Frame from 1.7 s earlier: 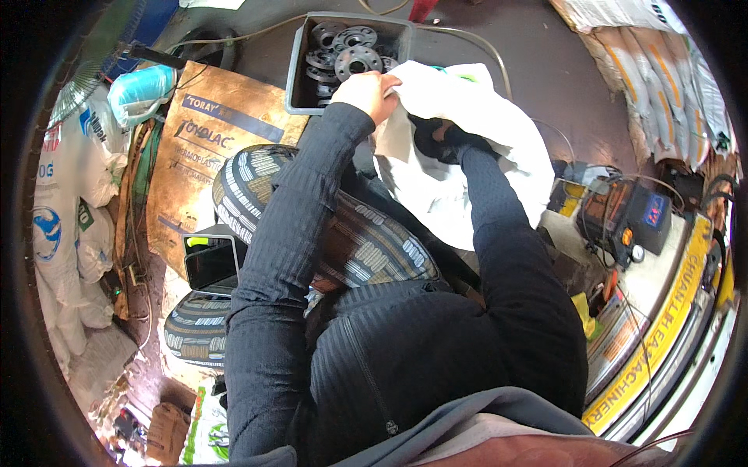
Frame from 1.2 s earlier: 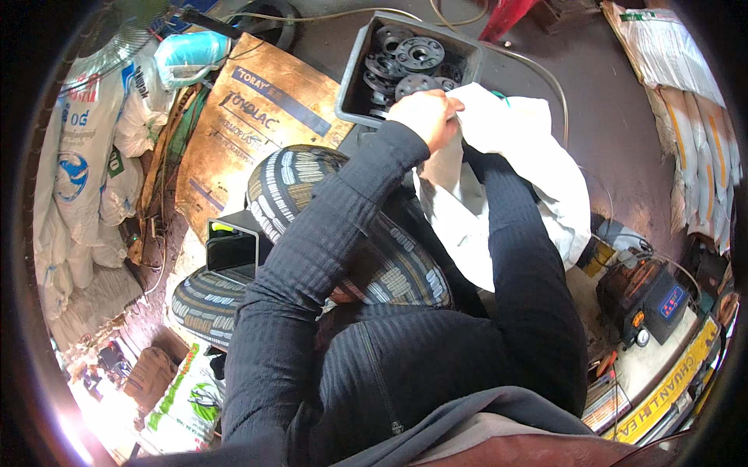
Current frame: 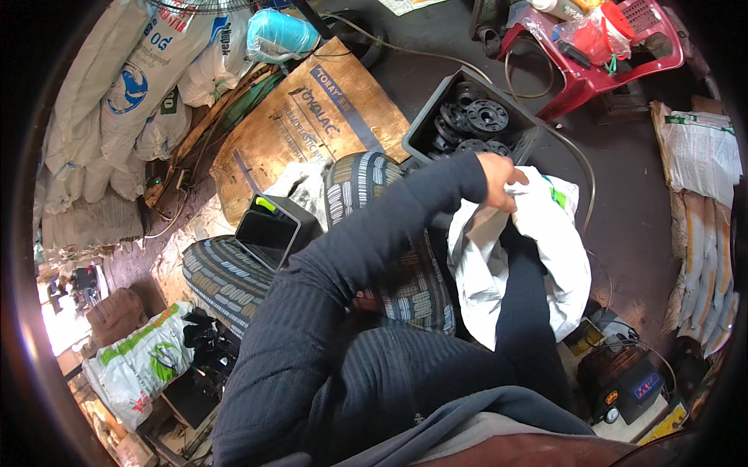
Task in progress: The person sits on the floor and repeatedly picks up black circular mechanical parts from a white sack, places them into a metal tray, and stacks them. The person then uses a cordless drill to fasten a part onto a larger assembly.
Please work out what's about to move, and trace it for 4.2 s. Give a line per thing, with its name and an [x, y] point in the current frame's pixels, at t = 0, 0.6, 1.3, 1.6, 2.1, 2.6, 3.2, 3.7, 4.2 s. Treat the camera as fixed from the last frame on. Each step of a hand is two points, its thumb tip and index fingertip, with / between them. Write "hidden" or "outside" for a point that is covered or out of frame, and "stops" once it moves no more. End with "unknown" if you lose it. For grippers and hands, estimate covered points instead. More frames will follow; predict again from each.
white woven sack: [520, 251] [528, 324] [528, 324] [528, 324] [528, 324] [528, 324] [540, 295] [546, 244] [541, 225]
grey rectangular bin: [470, 120] [491, 124] [387, 136] [397, 157] [392, 167] [392, 154] stops
bunch of black round flanges: hidden [587, 329] [455, 120] [413, 162] [419, 176] [412, 159] hidden hidden hidden
left hand: [509, 201]/[522, 184] [444, 128]/[441, 125] [377, 178]/[375, 173] [389, 202]/[376, 195] [401, 212]/[362, 184] [400, 186]/[372, 152] [556, 261]/[604, 249] [547, 207]/[544, 212] [544, 204]/[555, 187]
right hand: [512, 225]/[520, 216] [597, 338]/[614, 309] [479, 109]/[488, 91] [408, 163]/[436, 141] [421, 136]/[443, 126] [406, 185]/[420, 154] [524, 273]/[536, 276] [568, 221]/[580, 221] [590, 235]/[603, 222]

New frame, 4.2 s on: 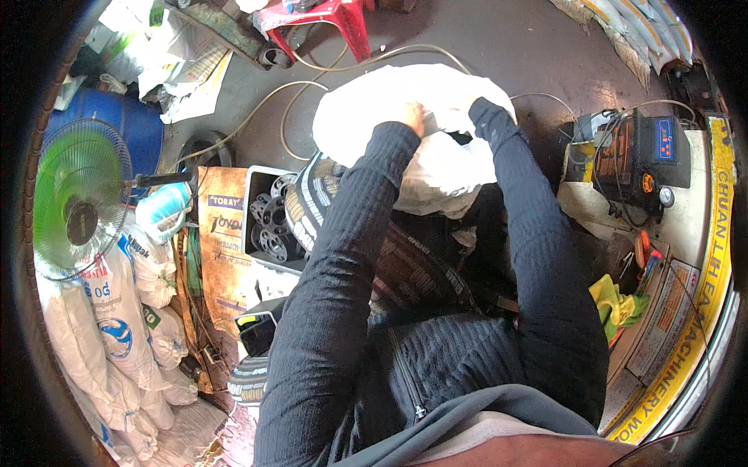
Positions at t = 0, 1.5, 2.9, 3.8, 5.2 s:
bunch of black round flanges: hidden hidden [439, 140] [269, 259] [251, 282]
left hand: [415, 116]/[410, 95] [401, 121]/[389, 95] [416, 159]/[386, 103] [269, 256]/[285, 227] [237, 281]/[239, 262]
right hand: [461, 94]/[458, 73] [413, 134]/[412, 132] [475, 152]/[446, 130] [417, 108]/[414, 104] [260, 230]/[250, 217]

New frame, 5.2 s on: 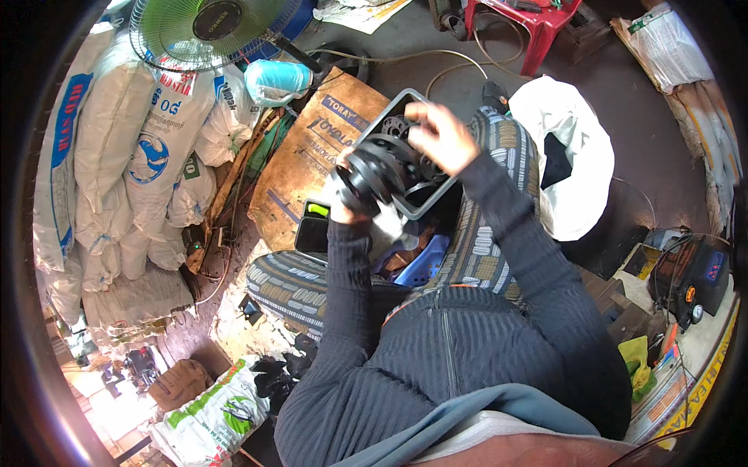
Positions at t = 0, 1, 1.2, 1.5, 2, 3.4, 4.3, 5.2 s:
bunch of black round flanges: [376, 170] [426, 175] [426, 175] [426, 175] hidden hidden hidden hidden
bunch of black round flanges: hidden hidden hidden hidden hidden hidden [556, 172] [523, 154]
left hand: [350, 165]/[362, 151] [404, 126]/[397, 109] [403, 116]/[396, 106] [421, 119]/[409, 110] [443, 137]/[442, 115] [484, 131]/[477, 104] [489, 130]/[488, 107] [498, 147]/[489, 124]
right hand: [415, 135]/[410, 119] [561, 126]/[559, 112] [552, 149]/[553, 136] [547, 152]/[547, 142] [539, 178]/[548, 169] [529, 144]/[541, 151] [553, 170]/[569, 165] [540, 158]/[527, 133]

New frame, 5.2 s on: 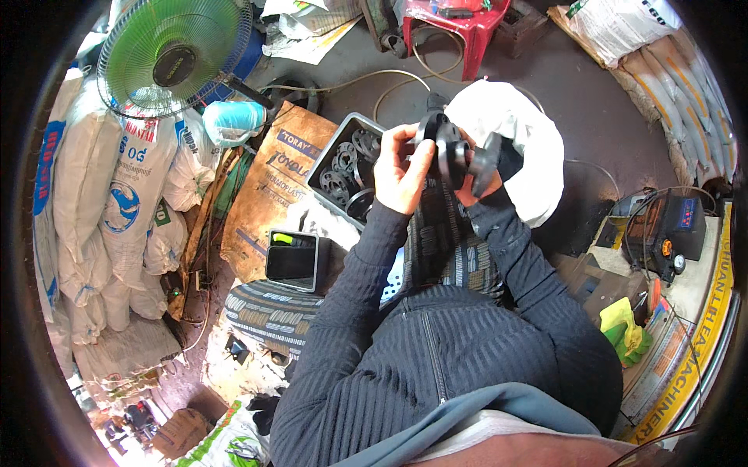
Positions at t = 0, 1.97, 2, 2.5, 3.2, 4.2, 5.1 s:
bunch of black round flanges: [456, 152] [416, 197] [408, 199] [356, 225] [309, 161] [340, 166] [347, 162]
black round flange: hidden hidden hidden hidden [521, 124] [354, 147] hidden
left hand: [428, 150]/[417, 131] [417, 206]/[387, 153] [406, 208]/[379, 154] [341, 207]/[355, 193] [302, 163]/[293, 159] [332, 170]/[329, 157] [342, 157]/[334, 148]
right hand: [475, 152]/[459, 132] [429, 200]/[433, 152] [423, 205]/[426, 151] [491, 168]/[495, 161] [528, 129]/[535, 111] [358, 147]/[350, 134] [485, 176]/[489, 169]

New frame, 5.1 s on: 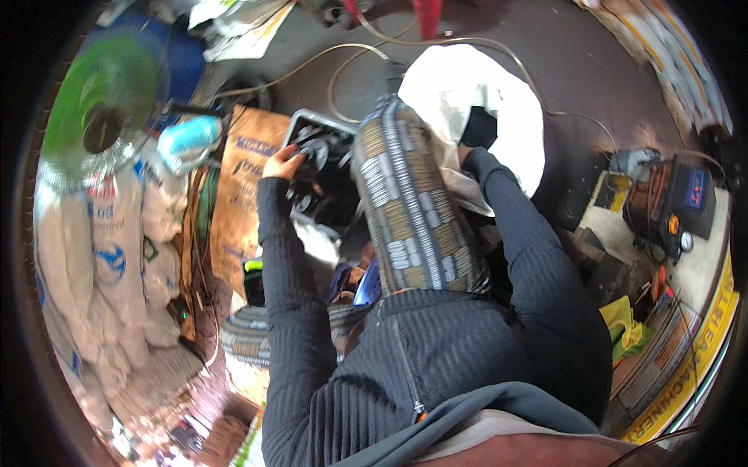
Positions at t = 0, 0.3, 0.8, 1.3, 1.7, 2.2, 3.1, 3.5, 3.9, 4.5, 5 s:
bunch of black round flanges: [309, 159] [296, 167] stops
bunch of black round flanges: hidden hidden hidden hidden hidden hidden [512, 127] [442, 177] [372, 289] [344, 317] [371, 311]
left hand: [301, 157]/[292, 147] [310, 158]/[300, 143] [383, 176]/[383, 152] [380, 176]/[382, 152] [378, 181]/[378, 159] [383, 175]/[385, 154] [500, 142]/[500, 101] [453, 211]/[450, 144] [367, 285]/[345, 220] [325, 287]/[352, 265] [325, 299]/[362, 272]
right hand: [465, 145]/[468, 136] [493, 141]/[503, 136] [485, 143]/[496, 130] [469, 161]/[481, 134] [464, 140]/[474, 121] [460, 140]/[475, 124] [506, 137]/[512, 112] [444, 178]/[435, 140] [379, 252]/[365, 229] [384, 316]/[373, 326] [410, 286]/[390, 277]

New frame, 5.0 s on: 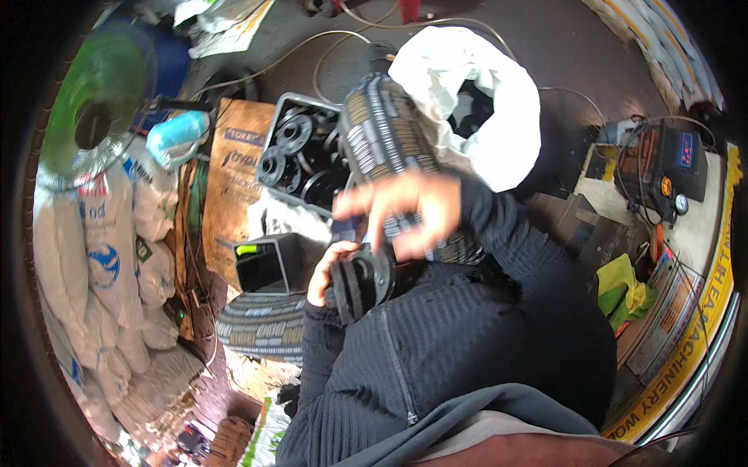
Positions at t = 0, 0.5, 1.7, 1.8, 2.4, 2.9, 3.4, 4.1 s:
bunch of black round flanges: [363, 281] [339, 255] [333, 165] [332, 165] [326, 161] stops
left hand: [317, 275]/[354, 247] [293, 257]/[317, 233] [353, 178]/[325, 156] [350, 176]/[324, 156] [349, 178]/[312, 159] [404, 160]/[398, 125] [402, 166]/[401, 140] [400, 163]/[398, 140]
right hand: [401, 250]/[380, 242] [446, 125]/[458, 118] [310, 120]/[298, 116] [319, 125]/[308, 123] [472, 69]/[469, 69] [478, 121]/[477, 117] [490, 128]/[487, 124] [496, 148]/[492, 138]

